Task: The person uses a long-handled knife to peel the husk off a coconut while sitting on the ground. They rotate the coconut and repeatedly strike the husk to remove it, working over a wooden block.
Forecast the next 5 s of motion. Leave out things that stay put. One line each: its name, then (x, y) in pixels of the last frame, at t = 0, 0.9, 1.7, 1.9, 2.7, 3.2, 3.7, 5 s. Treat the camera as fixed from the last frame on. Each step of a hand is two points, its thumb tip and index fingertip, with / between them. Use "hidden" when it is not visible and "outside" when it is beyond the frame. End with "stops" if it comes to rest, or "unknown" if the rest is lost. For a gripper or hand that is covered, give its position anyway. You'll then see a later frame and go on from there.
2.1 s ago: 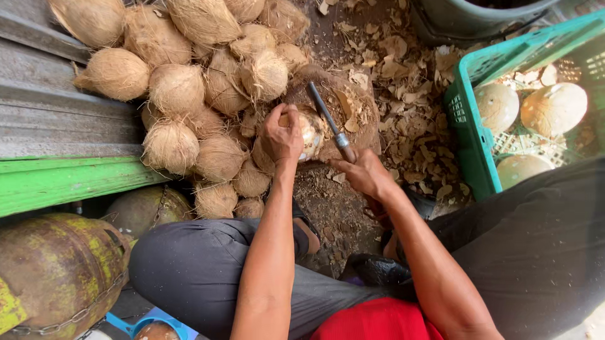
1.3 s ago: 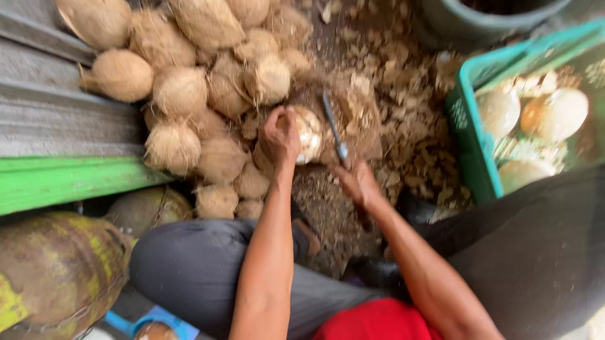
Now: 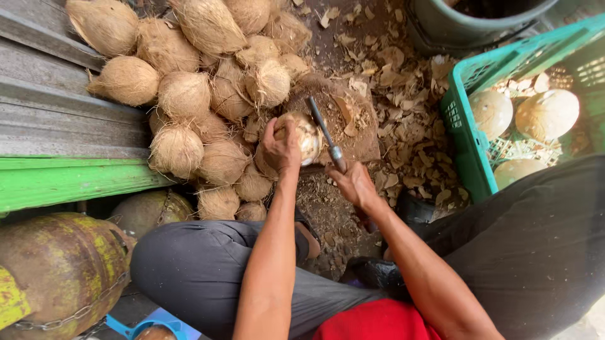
long wooden-handled knife: (336, 153) (331, 155) (338, 158) (352, 137) (328, 158) (329, 159) (335, 153) (344, 147)
left hand: (291, 121)/(282, 123) (283, 116)/(273, 118) (285, 118)/(280, 118) (281, 113)/(280, 117) (276, 116)/(276, 126) (275, 118)/(275, 125) (285, 114)/(278, 114) (287, 112)/(275, 117)
right hand: (327, 170)/(338, 180) (324, 171)/(338, 181) (328, 172)/(340, 182) (339, 158)/(348, 167) (317, 176)/(331, 190) (320, 168)/(328, 177) (320, 175)/(334, 182) (331, 166)/(341, 181)

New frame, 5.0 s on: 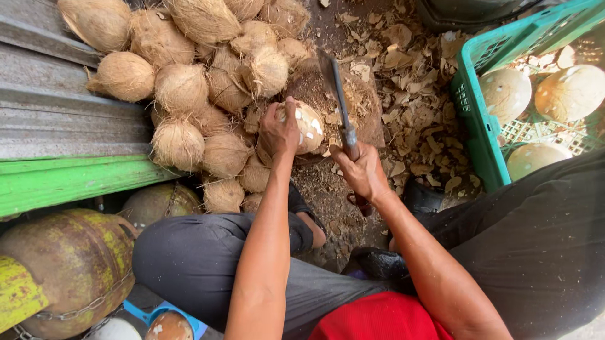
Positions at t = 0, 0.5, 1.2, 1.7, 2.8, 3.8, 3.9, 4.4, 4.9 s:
long wooden-handled knife: (349, 135) (346, 141) (345, 146) (341, 146) (348, 141) (346, 137) (344, 143) (344, 148) (340, 147)
left hand: (289, 100)/(278, 106) (285, 105)/(287, 119) (287, 101)/(287, 107) (286, 101)/(287, 105) (285, 100)/(291, 112) (277, 104)/(286, 117) (273, 104)/(288, 115) (273, 106)/(289, 110) (277, 100)/(285, 104)
right hand: (335, 155)/(347, 170) (337, 157)/(347, 168) (336, 159)/(347, 172) (333, 160)/(344, 171) (341, 158)/(349, 168) (337, 152)/(343, 153) (335, 156)/(339, 156) (341, 160)/(345, 168) (332, 158)/(344, 167)

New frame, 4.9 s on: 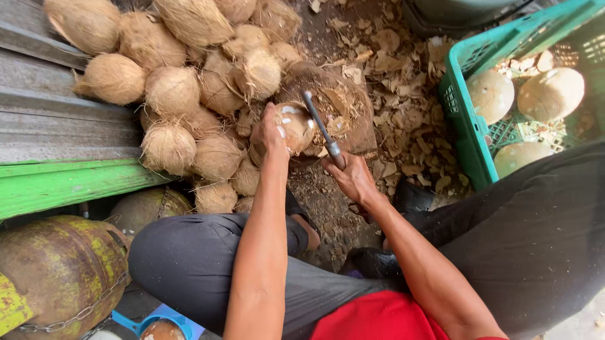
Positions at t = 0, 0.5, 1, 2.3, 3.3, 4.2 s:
long wooden-handled knife: (333, 149) (345, 145) (342, 141) (349, 126) (344, 129) (334, 140)
left hand: (269, 103)/(277, 107) (277, 102)/(279, 120) (278, 92)/(279, 106) (277, 95)/(268, 102) (281, 94)/(271, 104) (283, 93)/(274, 103)
right hand: (325, 160)/(336, 169) (333, 155)/(340, 161) (330, 155)/(338, 163) (340, 147)/(347, 151) (337, 150)/(350, 161) (327, 152)/(336, 163)

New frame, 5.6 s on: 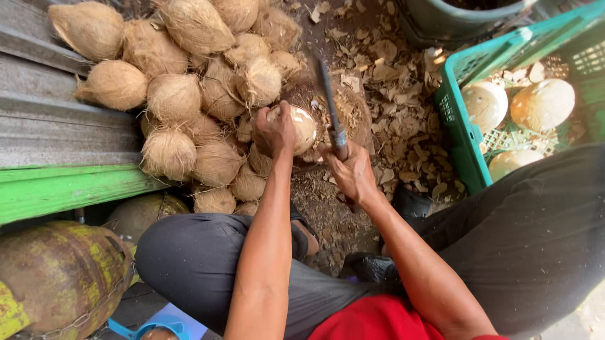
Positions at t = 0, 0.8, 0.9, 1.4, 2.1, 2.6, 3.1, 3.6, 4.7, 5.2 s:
partly peeled coconut: (293, 130) (285, 136) (279, 142) (282, 138) (286, 133) (289, 130) (287, 135) (282, 141) (292, 132) (291, 134)
long wooden-handled knife: (338, 138) (341, 143) (346, 141) (323, 159) (339, 149) (329, 154) (332, 152) (322, 162) (345, 130) (328, 153)
left hand: (285, 104)/(271, 113) (273, 120)/(263, 121) (266, 127)/(259, 118) (266, 123)/(271, 130) (272, 110)/(277, 116) (274, 107)/(279, 119) (270, 112)/(277, 122) (268, 114)/(269, 132) (277, 108)/(277, 113) (272, 104)/(279, 109)
right hand: (327, 156)/(332, 165) (331, 163)/(344, 176) (336, 156)/(348, 168) (321, 172)/(334, 180) (331, 169)/(345, 173) (320, 163)/(331, 175) (327, 170)/(339, 174) (314, 165)/(326, 173) (331, 144)/(338, 158) (322, 159)/(325, 172)

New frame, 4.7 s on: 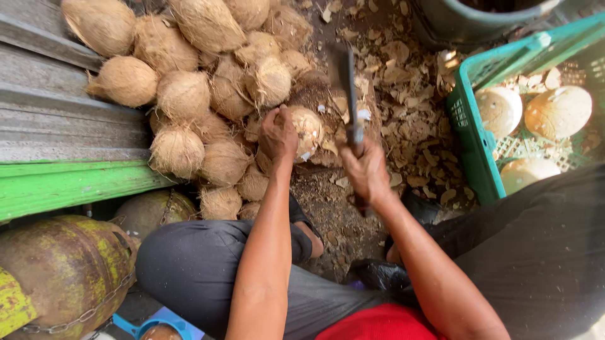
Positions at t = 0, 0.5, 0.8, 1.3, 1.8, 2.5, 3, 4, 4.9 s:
long wooden-handled knife: (354, 133) (336, 156) (341, 150) (338, 151) (340, 155) (366, 137) (355, 141) (346, 149) (340, 161)
right hand: (340, 148)/(346, 161) (329, 162)/(332, 176) (330, 159)/(338, 173) (333, 158)/(343, 174) (336, 165)/(341, 177) (356, 158)/(361, 154) (341, 158)/(345, 169) (331, 159)/(341, 173) (331, 173)/(339, 182)

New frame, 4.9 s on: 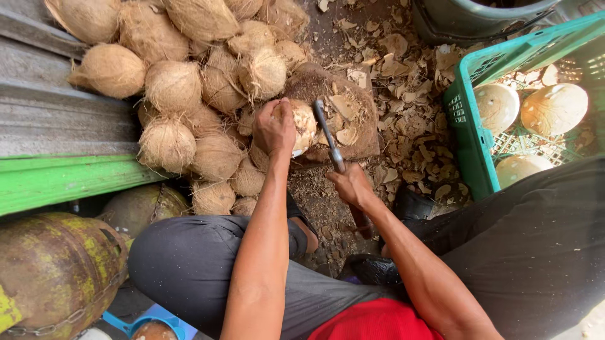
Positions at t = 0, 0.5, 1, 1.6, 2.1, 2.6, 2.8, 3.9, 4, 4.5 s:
long wooden-handled knife: (336, 155) (332, 157) (332, 149) (336, 150) (349, 136) (333, 150) (332, 152) (345, 141) (350, 135) (352, 141)
left hand: (284, 100)/(280, 105) (280, 100)/(280, 109) (278, 97)/(276, 107) (304, 111)/(268, 91) (302, 116)/(264, 100) (282, 110)/(267, 116) (279, 105)/(260, 112) (298, 114)/(277, 103) (289, 111)/(271, 108) (282, 108)/(278, 109)
right hand: (326, 167)/(334, 176) (319, 175)/(329, 180) (319, 166)/(326, 177) (325, 165)/(335, 179) (333, 154)/(344, 166) (324, 166)/(334, 175) (324, 167)/(334, 179) (334, 160)/(346, 170) (333, 155)/(345, 167) (329, 157)/(335, 169)

